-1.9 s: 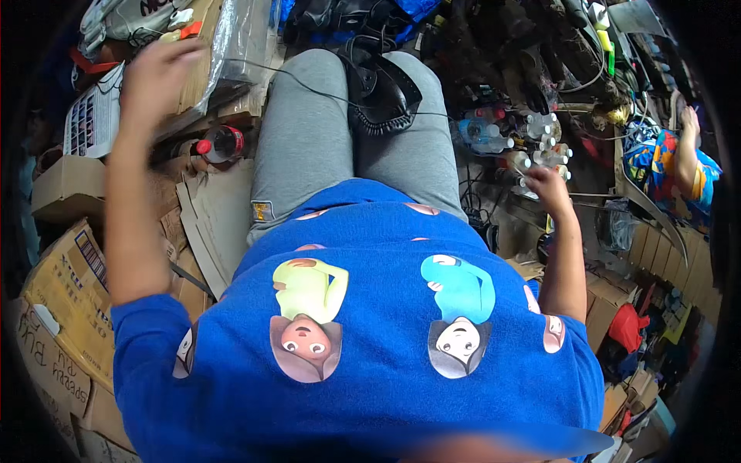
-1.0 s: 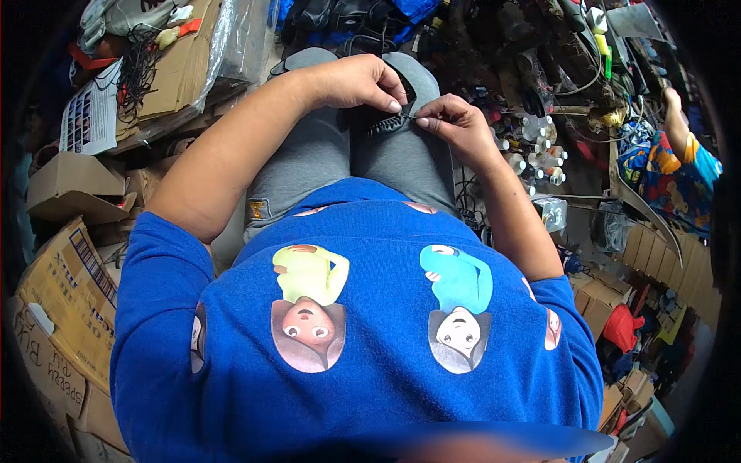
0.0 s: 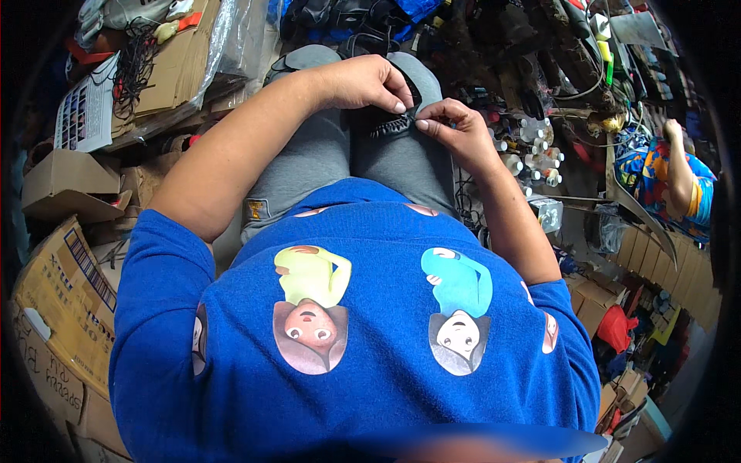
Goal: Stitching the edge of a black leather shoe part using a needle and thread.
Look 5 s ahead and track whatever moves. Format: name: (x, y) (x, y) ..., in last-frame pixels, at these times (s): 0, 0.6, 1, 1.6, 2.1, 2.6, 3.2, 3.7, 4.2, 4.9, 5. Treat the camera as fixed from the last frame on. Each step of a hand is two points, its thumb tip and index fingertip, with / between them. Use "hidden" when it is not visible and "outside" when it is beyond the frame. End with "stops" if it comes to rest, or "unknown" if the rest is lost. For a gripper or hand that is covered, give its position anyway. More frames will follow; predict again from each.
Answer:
black leather shoe upper: (388, 116) (384, 118) (375, 115) (384, 97) (379, 97) (379, 97) (388, 92) (383, 85) (385, 116) stops
black thread: (412, 118) (409, 123) (403, 108) (431, 123) (416, 120) (402, 110) (427, 129) (428, 127) (419, 127) stops
metal sewing needle: (413, 117) (409, 117) (402, 99) hidden hidden hidden hidden hidden (420, 121) stops
left hand: (401, 112)/(408, 111) (389, 117)/(408, 117) (390, 105)/(407, 99) (349, 120)/(362, 97) (345, 10)/(377, 33) (327, 4)/(304, 35) (375, 144)/(388, 124) (376, 141)/(378, 122) (403, 109)/(402, 97) (399, 108)/(407, 106) (400, 109)/(408, 107)
right hand: (419, 128)/(419, 119) (430, 132)/(416, 124) (421, 125)/(411, 121) (488, 117)/(467, 116) (454, 154)/(460, 162) (484, 186)/(496, 199) (442, 118)/(445, 116) (466, 153)/(475, 158) (444, 137)/(429, 121) (434, 137)/(422, 122) (433, 139)/(424, 123)

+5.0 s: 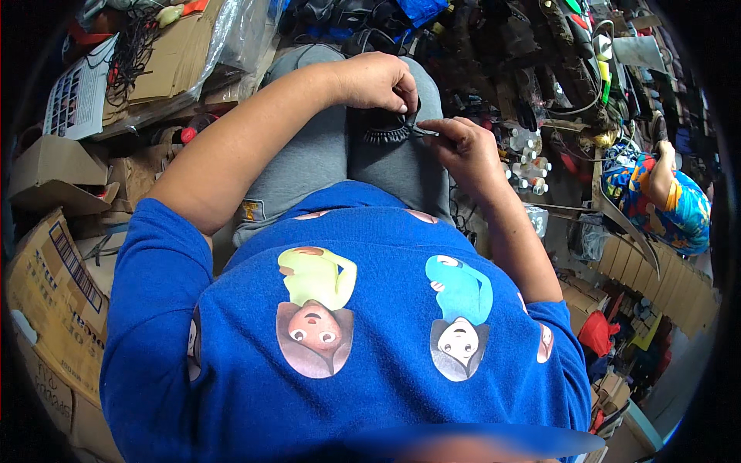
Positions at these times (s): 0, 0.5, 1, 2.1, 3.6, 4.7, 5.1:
black leather shoe upper: (382, 118) (382, 119) (382, 118) (388, 111) (393, 92) (395, 95) (403, 96)
black thread: (421, 133) (416, 130) (414, 124) (412, 120) (418, 132) (406, 117) (402, 121)
left hand: (401, 114)/(409, 112) (395, 115)/(410, 114) (400, 112)/(412, 112) (388, 111)/(398, 100) (369, 110)/(383, 107) (383, 118)/(379, 107) (382, 117)/(382, 110)
right hand: (432, 145)/(423, 129) (433, 132)/(421, 120) (431, 136)/(423, 124) (422, 126)/(421, 117) (435, 130)/(415, 119) (413, 122)/(407, 110) (412, 125)/(414, 121)

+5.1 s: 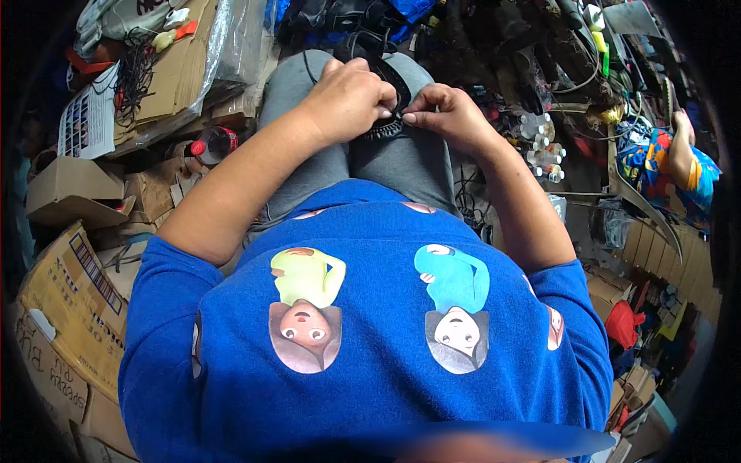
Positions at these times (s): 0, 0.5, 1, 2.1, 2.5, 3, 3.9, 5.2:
black leather shoe upper: (393, 90) (384, 78) (377, 76) (377, 96) (377, 96) (383, 112) (372, 116) (367, 94)
black thread: (398, 116) (420, 120) (410, 119) (319, 97) (423, 119) (402, 112) (397, 114) (378, 108)
metal sewing needle: (401, 115) (444, 120) hidden hidden (442, 107) (402, 110) hidden hidden
left hand: (378, 114)/(377, 107) (378, 108)/(381, 104) (373, 114)/(379, 113) (102, 126)/(97, 123) (356, 99)/(372, 80) (389, 109)/(392, 105) (384, 106)/(395, 98) (269, 26)/(260, 58)
right hand: (409, 119)/(412, 114) (448, 127)/(450, 123) (431, 114)/(431, 111) (560, 176)/(560, 174) (456, 120)/(452, 109) (411, 119)/(408, 109) (415, 121)/(410, 115) (471, 163)/(479, 172)

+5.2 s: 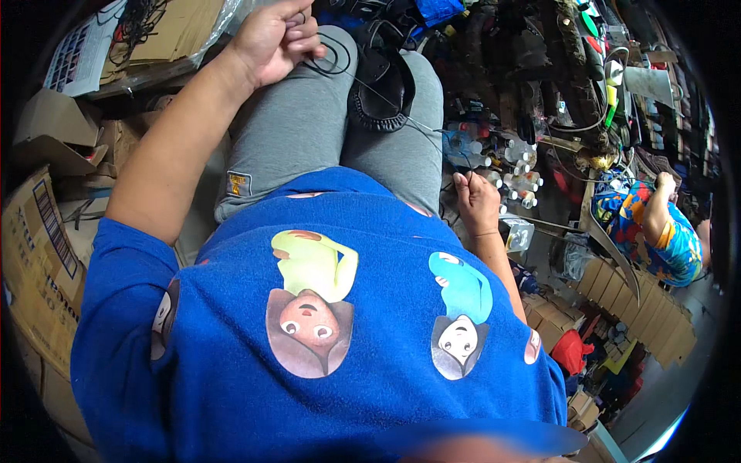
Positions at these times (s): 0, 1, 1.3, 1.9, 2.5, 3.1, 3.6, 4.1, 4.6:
black leather shoe upper: (381, 87) (362, 53) (350, 48) (385, 58) (387, 67) (389, 96) (372, 84) stops
black thread: (388, 104) (322, 40) (310, 38) (330, 56) (351, 77) (315, 33) (408, 105) stops
metal sewing needle: hidden hidden hidden hidden hidden hidden (419, 103) (411, 100) (401, 95)
left hand: outside/(283, 21) (311, 13)/(292, 9) (298, 10)/(286, 14) (345, 53)/(365, 45) (334, 68)/(342, 62) (405, 89)/(406, 81) (392, 88)/(398, 86) stops
right hand: (459, 177)/(464, 187) (378, 103)/(398, 86) (375, 101)/(394, 105) (403, 92)/(411, 104) (402, 96)/(413, 107) (411, 117)/(427, 128) (437, 121)/(429, 107) (433, 111)/(420, 102) (421, 108)/(412, 97)

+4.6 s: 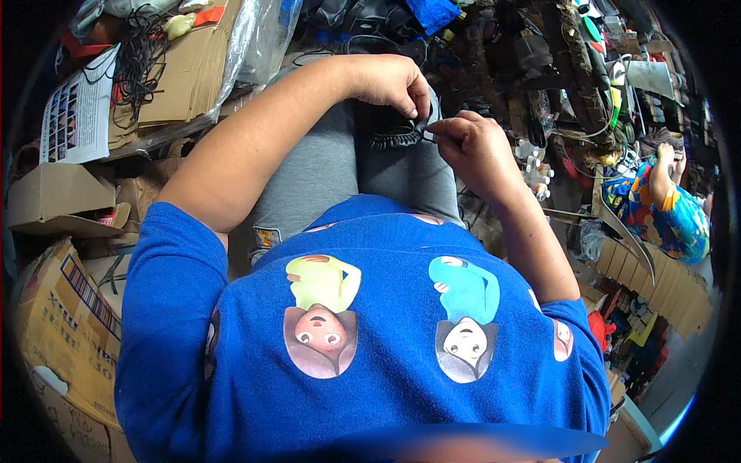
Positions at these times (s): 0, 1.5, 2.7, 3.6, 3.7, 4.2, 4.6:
black leather shoe upper: (389, 120) (398, 102) (400, 104) (400, 96) (397, 93) (406, 92) (395, 84)
black thread: (424, 137) (414, 129) (417, 139) (413, 132) (419, 132) (439, 132) (415, 122)
metal sewing needle: (421, 128) (419, 131) (413, 127) (422, 134) (435, 133) (461, 123) (476, 112)
left hand: (410, 118)/(421, 118) (378, 124)/(389, 120) (395, 121)/(403, 121) (397, 130)/(395, 122) (391, 128)/(390, 121) (400, 131)/(402, 126) (393, 130)/(399, 127)
right hand: (442, 140)/(433, 129) (439, 154)/(426, 136) (431, 141)/(417, 128) (431, 138)/(433, 138) (442, 136)/(444, 137) (470, 126)/(473, 122) (439, 136)/(435, 133)

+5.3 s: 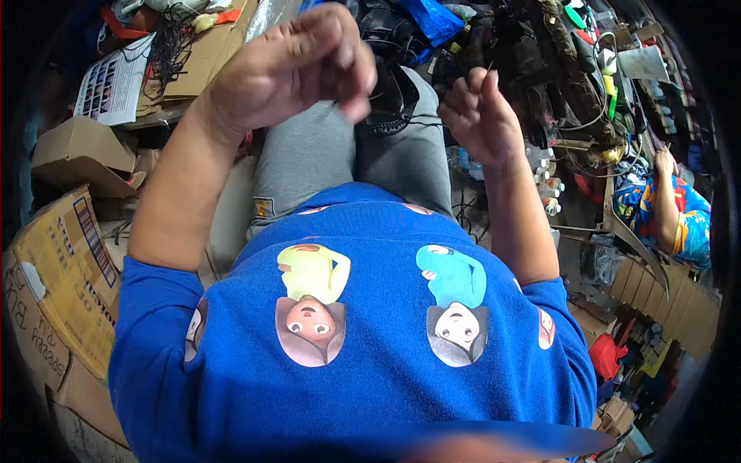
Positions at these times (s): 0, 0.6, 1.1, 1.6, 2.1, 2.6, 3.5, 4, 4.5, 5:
black leather shoe upper: (388, 95) (388, 95) (386, 118) (382, 123) (376, 124) (391, 102) (379, 97) (383, 94) (392, 97) (395, 132)
black thread: (424, 119) (414, 121) (410, 121) (404, 126) (401, 118) (306, 77) (424, 139) (428, 134) stops
metal sewing needle: (490, 67) (470, 144) (410, 120) (404, 124) hidden hidden hidden hidden hidden hidden
left hand: (326, 30)/(342, 62) (301, 82)/(316, 66) (396, 116)/(398, 111) (386, 121)/(406, 121) (385, 119)/(399, 118) (378, 118)/(381, 106) (277, 12)/(287, 35) (380, 147)/(375, 126) (386, 155)/(392, 135) (409, 114)/(412, 101)
right hand: (489, 81)/(476, 90) (485, 161)/(481, 149) (423, 127)/(420, 119) (423, 140)/(413, 129) (417, 133)/(407, 130) (429, 127)/(426, 134) (503, 176)/(489, 171) (573, 421)/(439, 420) (577, 427)/(468, 425) (418, 131)/(434, 119)

